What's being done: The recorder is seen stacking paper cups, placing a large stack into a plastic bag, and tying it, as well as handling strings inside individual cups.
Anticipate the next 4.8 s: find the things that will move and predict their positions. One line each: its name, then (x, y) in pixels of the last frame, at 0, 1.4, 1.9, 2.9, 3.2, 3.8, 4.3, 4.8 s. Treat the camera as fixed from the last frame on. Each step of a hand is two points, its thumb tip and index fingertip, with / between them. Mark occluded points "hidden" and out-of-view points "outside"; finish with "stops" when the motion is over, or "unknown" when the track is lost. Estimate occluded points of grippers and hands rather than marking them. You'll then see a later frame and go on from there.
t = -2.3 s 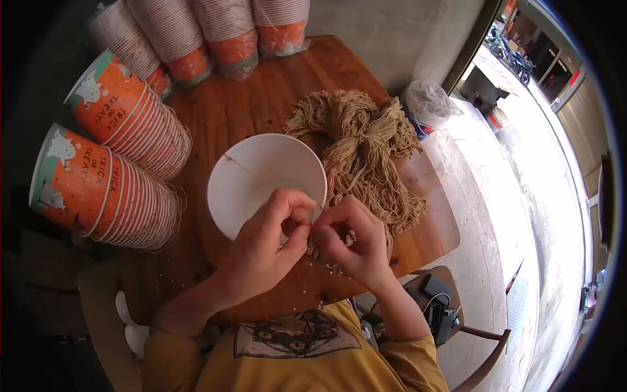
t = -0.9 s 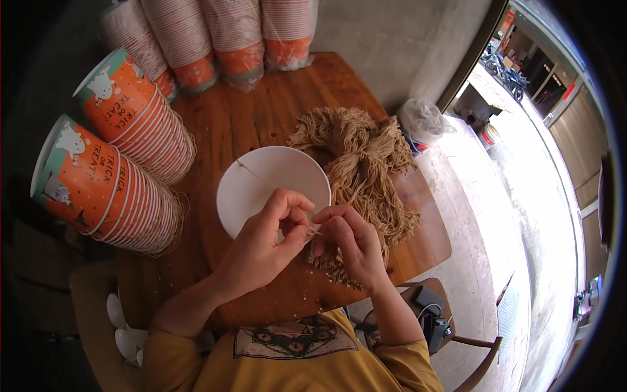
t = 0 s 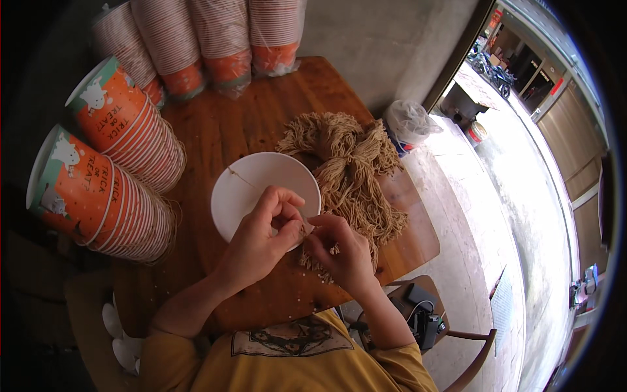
single orange paper cup: (264, 192) (265, 193) (264, 195) (259, 210) (255, 203) (257, 199) (250, 210) (243, 226)
piece of twine: (305, 228) (303, 222) (305, 231) (275, 225) (254, 222) (258, 217) (256, 218) (268, 206)
left hand: (297, 225)/(300, 205) (290, 228)/(288, 222) (298, 236)/(301, 224) (237, 256)/(239, 252) (251, 235)/(244, 232) (253, 227)/(246, 226) (254, 267)/(243, 252) (220, 257)/(228, 247)
right hand: (311, 239)/(315, 221) (317, 237)/(318, 226) (314, 239)/(319, 229) (291, 220)/(289, 214) (265, 215)/(270, 209) (261, 213)/(266, 210) (267, 191)/(273, 189) (261, 199)/(264, 191)

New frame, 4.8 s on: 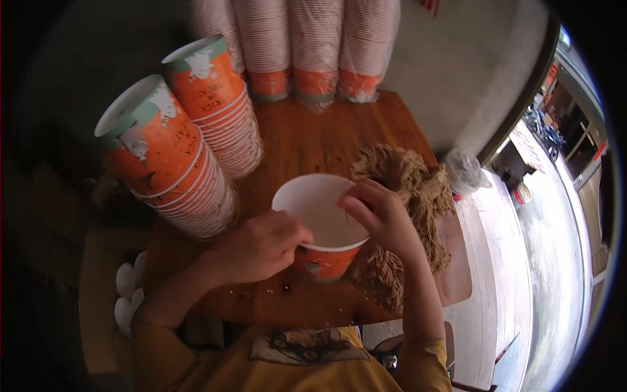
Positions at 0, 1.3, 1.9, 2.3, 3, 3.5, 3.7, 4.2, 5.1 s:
single orange paper cup: (321, 225) (157, 128) hidden hidden hidden hidden hidden hidden hidden
stack of orange cups with twine handles: (168, 162) (182, 178) (174, 169) (126, 82) outside (210, 5) outside (188, 2) (215, 29)
left hand: (290, 248)/(305, 240) (150, 199)/(132, 159) (183, 234)/(138, 187) (121, 151)/(73, 103) (193, 18)/outside (181, 10)/outside outside unknown
right hand: (345, 206)/(346, 200) (216, 192)/(230, 143) (193, 229)/(207, 151) (137, 136)/(163, 19) (223, 5)/outside (212, 4)/outside outside outside (221, 47)/(251, 11)

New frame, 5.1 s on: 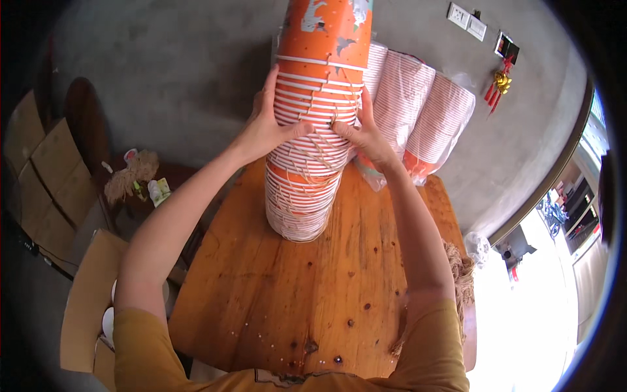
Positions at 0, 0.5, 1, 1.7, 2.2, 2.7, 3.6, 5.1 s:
stack of orange cups with twine handles: (318, 88) (324, 100) (370, 146) (417, 175) (409, 175) (390, 182) stops
stack of orange cups with twine handles: (301, 204) (301, 204) (343, 227) (382, 247) (370, 246) (354, 241) stops
stack of orange cups without handles: hidden hidden hidden hidden hidden hidden (149, 320) (242, 271)
clear plastic bag: hidden hidden hidden hidden hidden hidden (149, 318) (231, 270)
left hand: (311, 130)/(275, 67) (312, 150)/(275, 91) (386, 185)/(357, 119) (378, 214)/(356, 162) (375, 210)/(357, 161) (127, 261)/(121, 252) (157, 329)/(152, 323) (54, 127)/(73, 92)
right hand: (334, 124)/(362, 85) (331, 143)/(360, 105) (416, 170)/(429, 146) (397, 198)/(427, 171) (393, 201)/(426, 171) (406, 258)/(409, 237) (369, 311)/(363, 304) (310, 312)/(283, 330)

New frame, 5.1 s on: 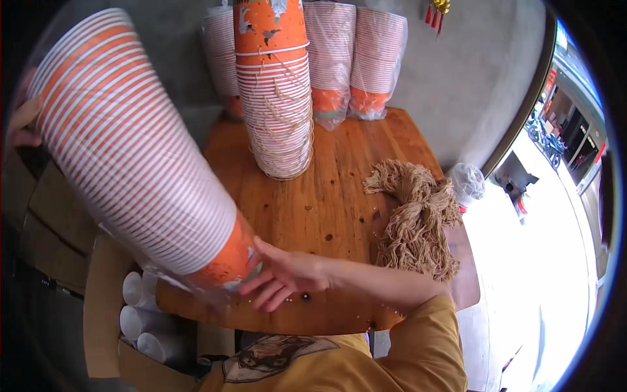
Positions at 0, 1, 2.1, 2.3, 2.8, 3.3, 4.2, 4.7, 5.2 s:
stack of orange cups without handles: (142, 162) (198, 147) (235, 183) (240, 184) (238, 184) (234, 203) (234, 203) (230, 194) (218, 198)
clear plastic bag: (147, 176) (184, 149) (256, 211) (263, 215) (265, 233) (275, 236) (271, 234) (279, 251) (230, 245)
left hand: (42, 97)/(50, 84) (70, 283)/(47, 244) (241, 261)/(241, 254) (258, 259)/(257, 252) (252, 235)/(249, 225) (297, 268)/(298, 264) (282, 259)/(294, 254) (305, 307)/(309, 314) (161, 186)/(189, 192)
right hand: (254, 237)/(242, 271) (303, 201)/(270, 215) (295, 234)/(303, 224) (275, 244)/(286, 221) (312, 344)/(307, 333) (343, 349)/(322, 342) (345, 318)/(348, 310) (305, 201)/(313, 188) (256, 174)/(263, 180)

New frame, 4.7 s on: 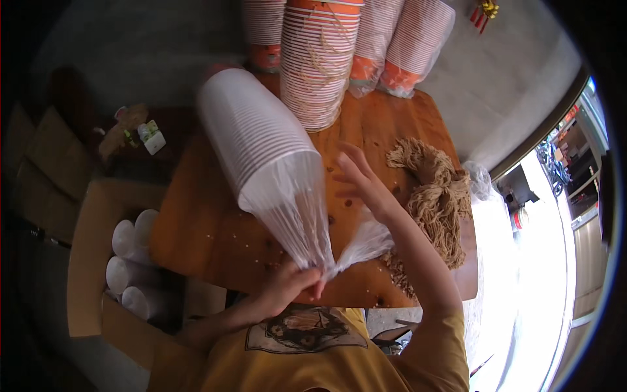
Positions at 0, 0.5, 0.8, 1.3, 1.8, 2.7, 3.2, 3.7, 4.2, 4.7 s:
stack of orange cups without handles: (260, 139) (234, 146) (234, 146) (214, 51) (220, 58) (232, 77) (228, 79) stops
clear plastic bag: (292, 211) (241, 198) (241, 177) (211, 68) (214, 53) (235, 31) outside outside outside outside
left hand: (319, 274)/(322, 282) (174, 126)/(202, 137) (184, 128)/(206, 133) (146, 1)/outside outside (181, 111)/(190, 100) (158, 21)/(168, 10) (135, 26)/(113, 1) (161, 50)/(164, 48) (168, 56)/(177, 53)
right hand: (339, 161)/(342, 151) (284, 125)/(286, 135) (247, 128)/(261, 111) (238, 6)/outside outside (274, 134)/(290, 80) (234, 20)/outside (318, 10)/(323, 9) (283, 11)/(279, 8) (276, 32)/(268, 26)

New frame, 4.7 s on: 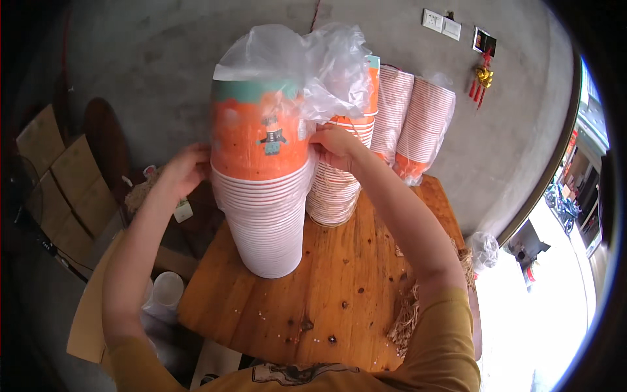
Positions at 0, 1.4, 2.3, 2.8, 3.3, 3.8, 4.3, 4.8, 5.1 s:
clear plastic bag: (289, 83) (403, 45) (416, 98) (408, 103) (439, 100) (406, 99) (395, 104) (398, 95) (384, 104)
left hand: (212, 148)/(219, 145) (311, 14)/(320, 15) (349, 66)/(344, 72) (320, 54)/(327, 57) (335, 51)/(345, 55) (310, 78)/(316, 83) (311, 93)/(310, 92) (317, 108)/(317, 109) (312, 139)/(313, 143)

